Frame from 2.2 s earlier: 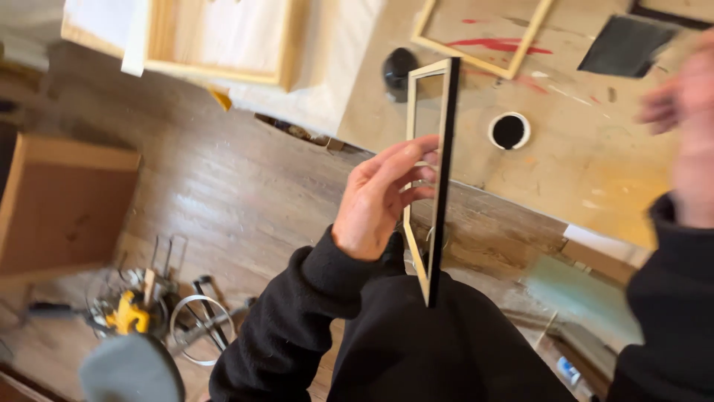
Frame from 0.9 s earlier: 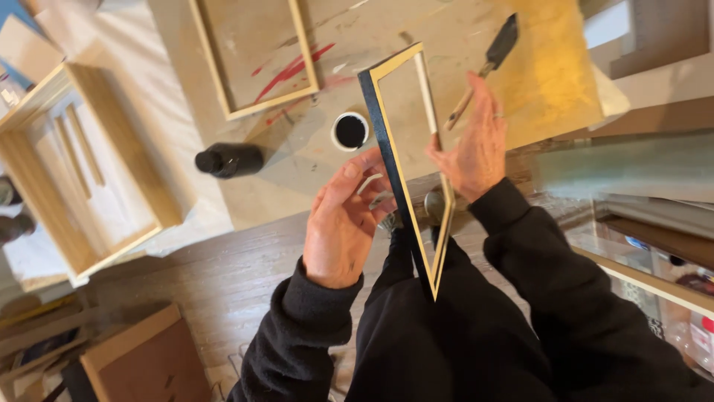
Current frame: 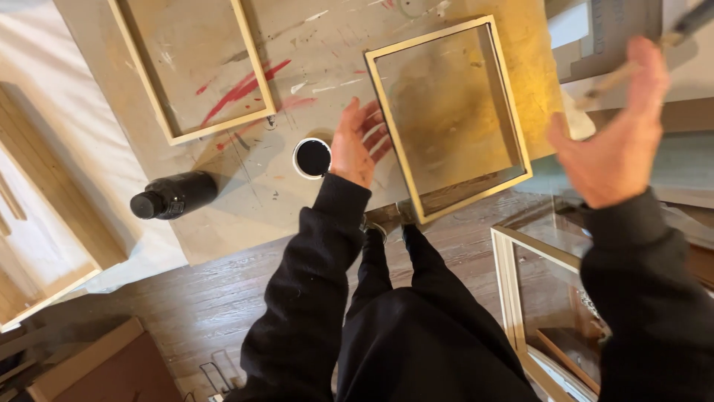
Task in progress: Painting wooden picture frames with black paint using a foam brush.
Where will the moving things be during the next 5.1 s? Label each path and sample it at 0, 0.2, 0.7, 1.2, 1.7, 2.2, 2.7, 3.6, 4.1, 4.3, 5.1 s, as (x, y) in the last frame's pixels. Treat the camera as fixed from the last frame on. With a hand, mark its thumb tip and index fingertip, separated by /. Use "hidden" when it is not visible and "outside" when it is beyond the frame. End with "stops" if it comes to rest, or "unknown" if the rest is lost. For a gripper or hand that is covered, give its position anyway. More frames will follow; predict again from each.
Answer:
foam brush with wooden handle: (653, 50) (666, 78) (385, 162) (325, 156) (347, 151) (361, 146) (344, 160) (529, 146) (617, 140) (596, 150) (590, 171)
left hand: (352, 102)/(378, 103) (346, 100)/(363, 103) (361, 242)/(353, 228) (326, 209)/(284, 190) (332, 204)/(281, 168) (328, 201)/(286, 165) (325, 197)/(283, 163) (328, 230)/(315, 216) (408, 206)/(411, 193) (408, 199)/(414, 177) (406, 202)/(417, 171)
right hand: (559, 113)/(640, 52) (615, 121)/(657, 85) (378, 160)/(388, 154) (316, 158)/(331, 160) (340, 146)/(351, 150) (359, 140)/(364, 141) (337, 157)/(346, 157) (531, 142)/(529, 149) (607, 142)/(605, 142) (584, 158)/(590, 151) (573, 175)/(582, 167)

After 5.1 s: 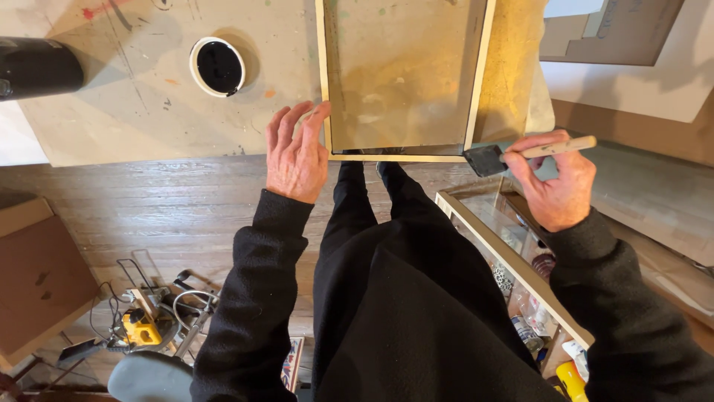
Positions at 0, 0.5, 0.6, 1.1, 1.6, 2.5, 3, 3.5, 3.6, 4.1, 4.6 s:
foam brush with wooden handle: (527, 153) (526, 153) (531, 149) (538, 150) (529, 153) (520, 144) (521, 130) (546, 8) outside outside outside
right hand: (508, 153)/(520, 147) (509, 154)/(518, 148) (515, 148)/(523, 146) (520, 149)/(533, 146) (511, 154)/(522, 147) (502, 150)/(512, 141) (503, 137)/(517, 127) (526, 14)/(540, 9) outside outside outside

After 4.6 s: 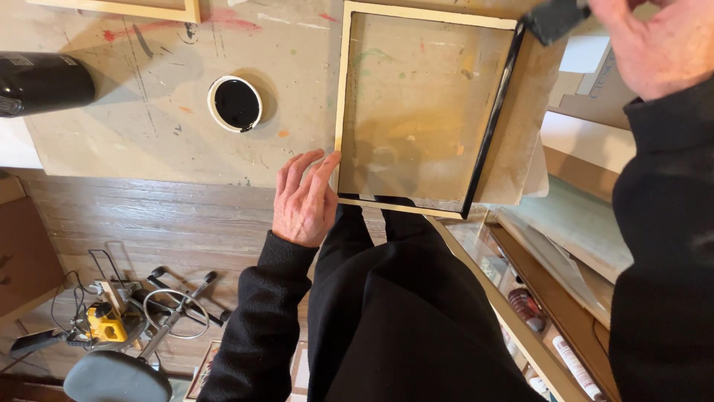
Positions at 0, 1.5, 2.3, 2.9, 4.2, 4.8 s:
foam brush with wooden handle: (583, 6) (547, 115) (554, 114) (537, 147) (498, 263) (498, 264)
left hand: (322, 188)/(334, 151) (314, 270)/(316, 260) (315, 273)/(317, 263) (315, 273)/(317, 264) (313, 274)/(315, 263) (307, 273)/(309, 262)
right hand: (616, 17)/(613, 19) (538, 124)/(545, 108) (540, 115)/(542, 101) (529, 151)/(530, 137) (503, 267)/(491, 253) (500, 265)/(492, 253)

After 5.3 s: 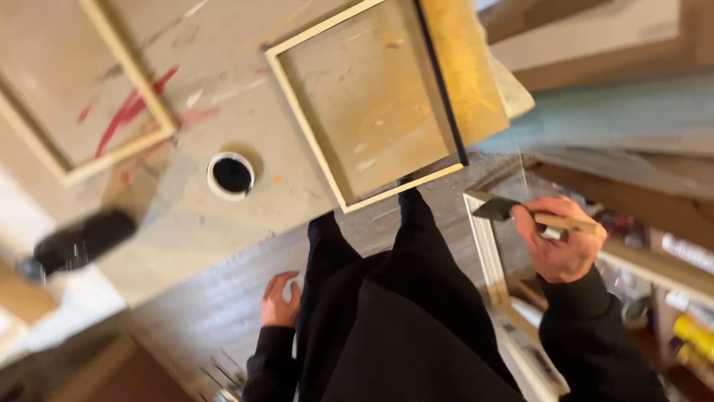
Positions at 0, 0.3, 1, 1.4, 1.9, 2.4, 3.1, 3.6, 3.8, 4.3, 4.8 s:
foam brush with wooden handle: (535, 217) (516, 222) (503, 211) (487, 200) (463, 210) (489, 204) (436, 225) (443, 219) (428, 214) (401, 227) (389, 237)
left hand: (296, 279)/(297, 270) (240, 271)/(243, 263) (221, 263)/(217, 251) (208, 268)/(204, 255) (206, 270)/(203, 256) (217, 258)/(212, 246) stops
right hand: (519, 205)/(532, 205) (511, 210)/(518, 209) (494, 201)/(510, 193) (476, 199)/(491, 188) (460, 202)/(474, 191) (478, 195)/(493, 190) (432, 223)/(446, 211) (433, 211)/(444, 203) (419, 213)/(430, 202) (396, 226)/(406, 215) (389, 235)/(397, 223)

